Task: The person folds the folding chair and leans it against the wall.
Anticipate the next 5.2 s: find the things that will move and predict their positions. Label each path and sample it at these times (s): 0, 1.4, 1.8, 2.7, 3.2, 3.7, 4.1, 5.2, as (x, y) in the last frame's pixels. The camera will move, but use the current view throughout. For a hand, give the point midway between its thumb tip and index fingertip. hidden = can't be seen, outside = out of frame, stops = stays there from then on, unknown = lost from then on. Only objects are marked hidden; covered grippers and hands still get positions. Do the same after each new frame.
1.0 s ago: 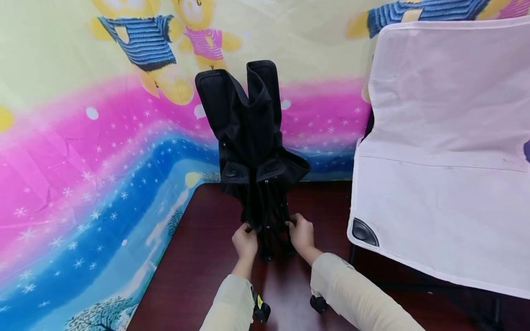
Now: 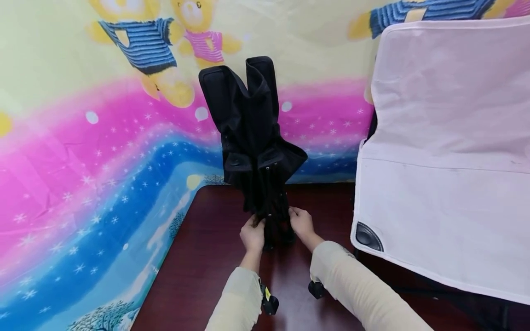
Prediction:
black folding chair: (256, 152) (254, 142) (253, 140) (253, 141) stops
left hand: (264, 216) (259, 205) (259, 204) (259, 205) (258, 210) (257, 216) (260, 217) (270, 211)

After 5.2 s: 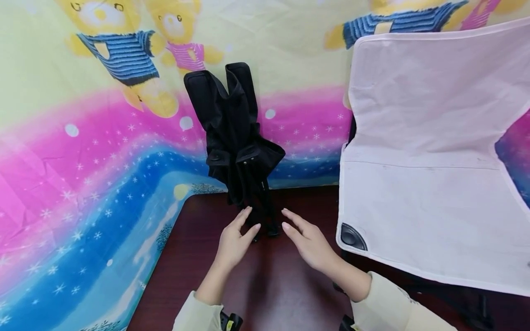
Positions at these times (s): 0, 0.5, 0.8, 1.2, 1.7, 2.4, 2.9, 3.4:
left hand: (258, 215) (269, 218) (281, 221) (295, 223) (309, 228) unknown
right hand: (284, 217) (301, 219) (313, 222) (330, 226) (350, 231) (377, 238) (411, 243) (451, 252)

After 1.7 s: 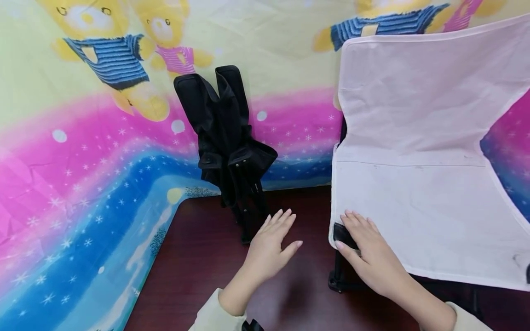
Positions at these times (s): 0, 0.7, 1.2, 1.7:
right hand: (341, 230) (367, 236) (401, 240) (439, 248)

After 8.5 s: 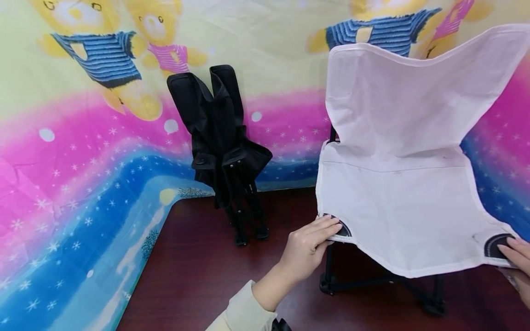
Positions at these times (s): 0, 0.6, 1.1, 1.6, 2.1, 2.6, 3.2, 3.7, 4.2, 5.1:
right hand: (508, 254) (500, 252) (492, 243) (486, 237) (481, 229) (475, 226) (464, 222) (458, 218) (450, 216) (438, 214)

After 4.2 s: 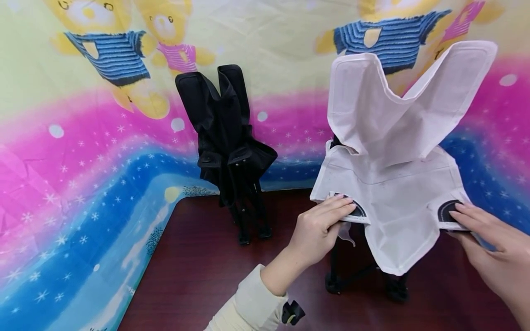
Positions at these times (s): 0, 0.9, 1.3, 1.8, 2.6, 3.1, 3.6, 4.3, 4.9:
right hand: (458, 219) (446, 216) (440, 216) (433, 216) (429, 215) (425, 216) (419, 215) (413, 214) (412, 213)

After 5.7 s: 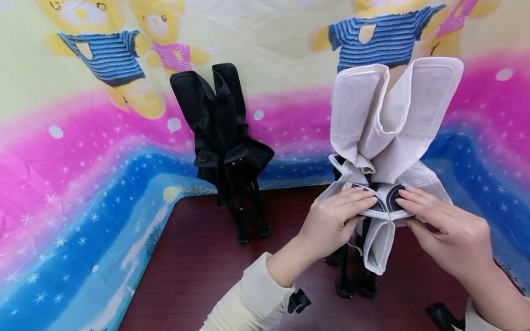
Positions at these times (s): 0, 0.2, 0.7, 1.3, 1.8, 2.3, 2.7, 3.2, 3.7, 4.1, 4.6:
left hand: (373, 205) (373, 205) (372, 207) (368, 208) (362, 210) (345, 211) (336, 217) (335, 227) (337, 239) (339, 249) (339, 257)
right hand: (406, 207) (406, 207) (406, 209) (410, 214) (418, 216) (431, 218) (427, 223) (417, 236) (409, 244) (402, 245) (402, 251)

